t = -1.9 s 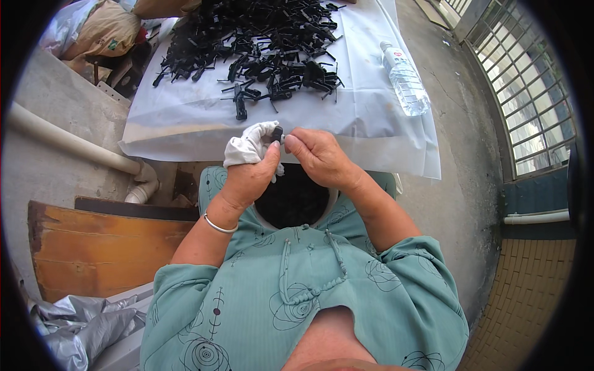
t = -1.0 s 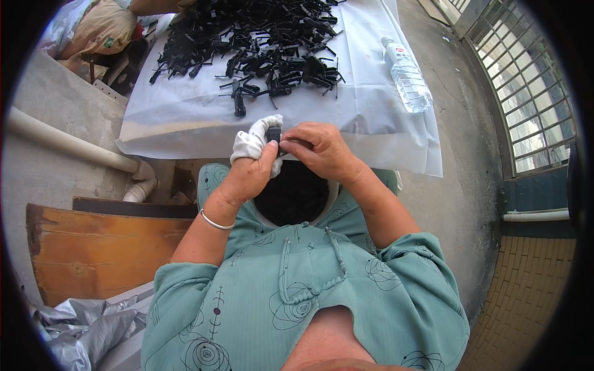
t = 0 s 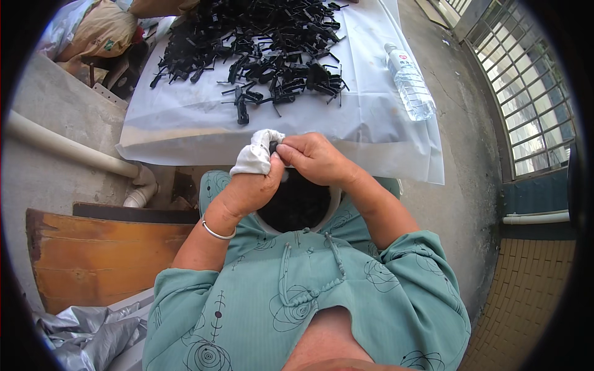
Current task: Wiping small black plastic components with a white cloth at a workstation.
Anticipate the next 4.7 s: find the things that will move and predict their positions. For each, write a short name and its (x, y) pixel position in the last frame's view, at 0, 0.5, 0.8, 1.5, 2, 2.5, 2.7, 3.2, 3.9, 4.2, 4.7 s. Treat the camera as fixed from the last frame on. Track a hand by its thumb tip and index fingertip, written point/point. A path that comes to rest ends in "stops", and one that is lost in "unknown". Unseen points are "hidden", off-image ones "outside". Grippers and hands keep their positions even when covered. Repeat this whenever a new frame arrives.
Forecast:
white cloth: (253, 155) (242, 120) (259, 89) (254, 101) (252, 120) (245, 144) (248, 150) (240, 149) (246, 154) (254, 155) (243, 146)
black plastic component: hidden hidden hidden (284, 104) (283, 115) (275, 132) (274, 137) (264, 139) (267, 148) (270, 147) hidden
left hand: (278, 154)/(280, 134) (268, 111)/(267, 98) (284, 88)/(274, 87) (278, 99)/(277, 93) (278, 122)/(281, 105) (277, 145)/(277, 128) (275, 148)/(274, 130) (267, 147)/(266, 130) (271, 159)/(278, 142) (273, 156)/(276, 140) (265, 142)/(272, 137)
right hand: (280, 146)/(285, 155) (293, 108)/(299, 100) (293, 102)/(300, 96) (293, 104)/(295, 97) (280, 118)/(284, 125) (282, 137)/(288, 143) (279, 139)/(286, 148) (283, 159)/(283, 152) (278, 148)/(282, 147) (275, 150)/(282, 157) (294, 122)/(300, 119)

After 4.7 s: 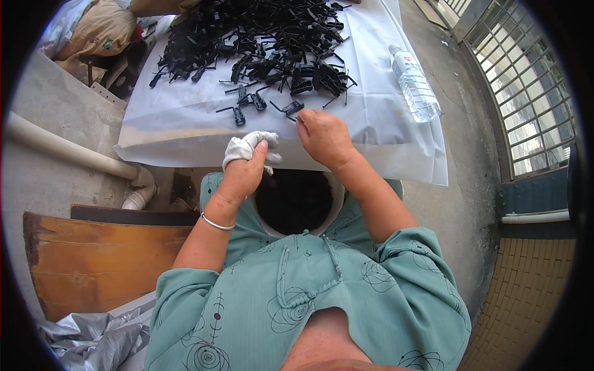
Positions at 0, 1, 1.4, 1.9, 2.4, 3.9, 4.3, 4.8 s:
white cloth: (246, 147) (254, 154) (254, 154) (254, 149) (261, 157) (253, 149) (249, 145) (256, 148)
black plastic component: (293, 108) (278, 141) (280, 141) (278, 143) (278, 147) hidden hidden hidden
black plastic component: hidden (293, 96) (293, 96) (293, 96) (293, 96) (284, 139) (274, 136) (278, 143)
left hand: (268, 143)/(275, 138) (280, 150)/(279, 133) (282, 149)/(277, 132) (278, 147)/(285, 131) (280, 155)/(283, 139) (285, 149)/(285, 131) (282, 144)/(277, 124) (281, 152)/(289, 137)
right hand: (297, 123)/(303, 119) (282, 145)/(288, 151) (286, 144)/(285, 150) (287, 152)/(291, 152) (280, 148)/(283, 159) (288, 144)/(296, 151) (290, 145)/(290, 149) (287, 150)/(291, 142)

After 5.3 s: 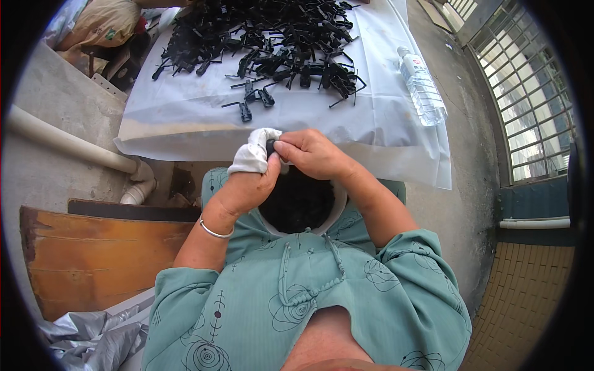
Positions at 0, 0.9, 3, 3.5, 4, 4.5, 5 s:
white cloth: (252, 153) (235, 141) (239, 150) (241, 154) (217, 157) (237, 140) (248, 147)
black plastic component: (266, 98) (265, 132) (260, 143) (258, 143) hidden hidden hidden
black plastic component: (245, 112) (245, 112) (245, 112) (245, 112) (247, 112) (270, 145) (283, 136)
left hand: (278, 156)/(280, 136) (269, 142)/(269, 126) (259, 147)/(266, 126) (262, 149)/(263, 133) (245, 155)/(250, 148) (270, 148)/(275, 132) (283, 146)/(283, 127)
right hand: (279, 141)/(285, 148) (275, 154)/(277, 138) (271, 145)/(273, 139) (262, 144)/(269, 153) (245, 123)/(262, 112) (278, 149)/(282, 134) (290, 135)/(296, 143)

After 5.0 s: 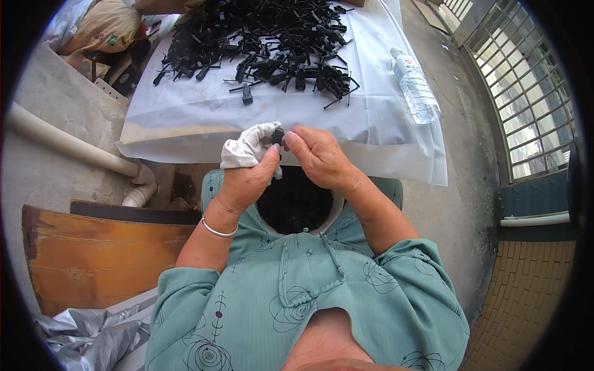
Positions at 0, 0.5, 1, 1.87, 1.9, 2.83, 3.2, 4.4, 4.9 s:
white cloth: (245, 147) (244, 140) (256, 145) (269, 149) (270, 152) (267, 131) (288, 85) (272, 138) (259, 132)
small metal blade: hidden (297, 135) hidden hidden hidden hidden hidden hidden (312, 130)
black plastic component: (278, 136) (270, 131) (279, 141) (289, 141) (291, 144) hidden hidden hidden hidden
black plastic component: hidden hidden hidden hidden hidden (311, 112) hidden (298, 130) (286, 123)
left hand: (279, 147)/(278, 128) (277, 139)/(276, 121) (283, 151)/(289, 130) (289, 150)/(293, 135) (292, 156)/(296, 141) (297, 128)/(300, 117) (309, 91)/(304, 80) (301, 138)/(301, 120) (293, 130)/(291, 114)
right hand: (285, 136)/(291, 144) (292, 143)/(290, 146) (286, 142)/(293, 148) (291, 144)/(295, 152) (295, 147)/(299, 155) (324, 113)/(326, 111) (327, 119)/(328, 113) (304, 130)/(301, 143) (305, 138)/(300, 139)

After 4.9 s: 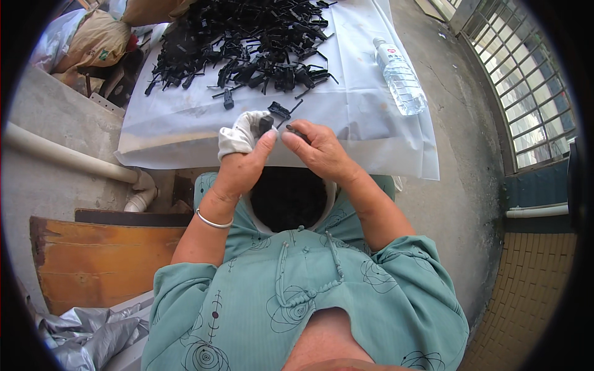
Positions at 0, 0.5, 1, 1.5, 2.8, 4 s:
white cloth: (239, 135) (253, 141) (252, 141) (236, 143) (251, 141) (255, 141)
black plastic component: (265, 125) (276, 137) (272, 140) hidden hidden hidden
black plastic component: (279, 111) (279, 111) (279, 111) (279, 111) (274, 132) (273, 134)
left hand: (271, 131)/(270, 116) (279, 141)/(286, 126) (277, 146)/(282, 130) (269, 141)/(265, 129) (273, 138)/(274, 122) (275, 141)/(278, 128)
right hand: (285, 138)/(282, 139) (280, 147)/(284, 142) (281, 139)/(288, 153) (299, 111)/(304, 112) (274, 129)/(268, 142) (277, 136)/(282, 146)

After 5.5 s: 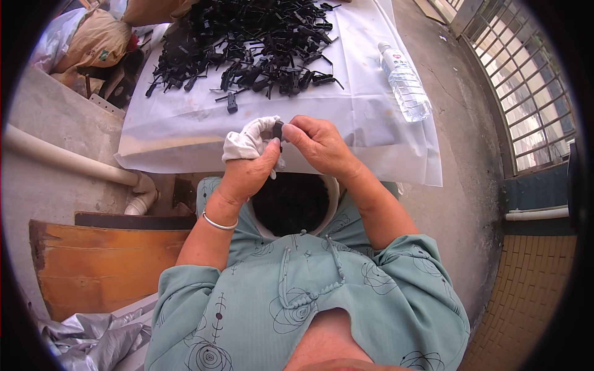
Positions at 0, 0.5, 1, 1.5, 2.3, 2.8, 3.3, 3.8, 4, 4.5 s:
white cloth: (247, 141) (251, 145) (237, 134) (247, 144) (216, 108) (226, 136) (252, 150) (254, 150) (245, 142) (255, 144)
small metal blade: hidden hidden (286, 143) hidden hidden (287, 132) (300, 123) hidden hidden hidden
black plastic component: (278, 131) (273, 133) (258, 128) (267, 138) hidden hidden hidden hidden hidden hidden
black plastic component: (232, 104) (232, 104) (232, 104) (232, 104) (251, 116) (265, 126) (289, 154) (279, 138) (270, 131) (277, 139)
left hand: (278, 141)/(280, 123) (275, 140)/(273, 122) (263, 130)/(263, 114) (271, 145)/(278, 131) (239, 107)/(225, 105) (267, 137)/(252, 117) (282, 150)/(289, 133) (280, 146)/(280, 126) (279, 138)/(275, 120) (279, 148)/(288, 132)
right hand: (283, 129)/(290, 138) (275, 129)/(277, 144) (290, 145)/(292, 140) (281, 140)/(285, 148) (290, 140)/(301, 149) (278, 140)/(287, 146) (283, 129)/(301, 129) (282, 138)/(282, 149) (288, 136)/(285, 143) (284, 144)/(291, 141)

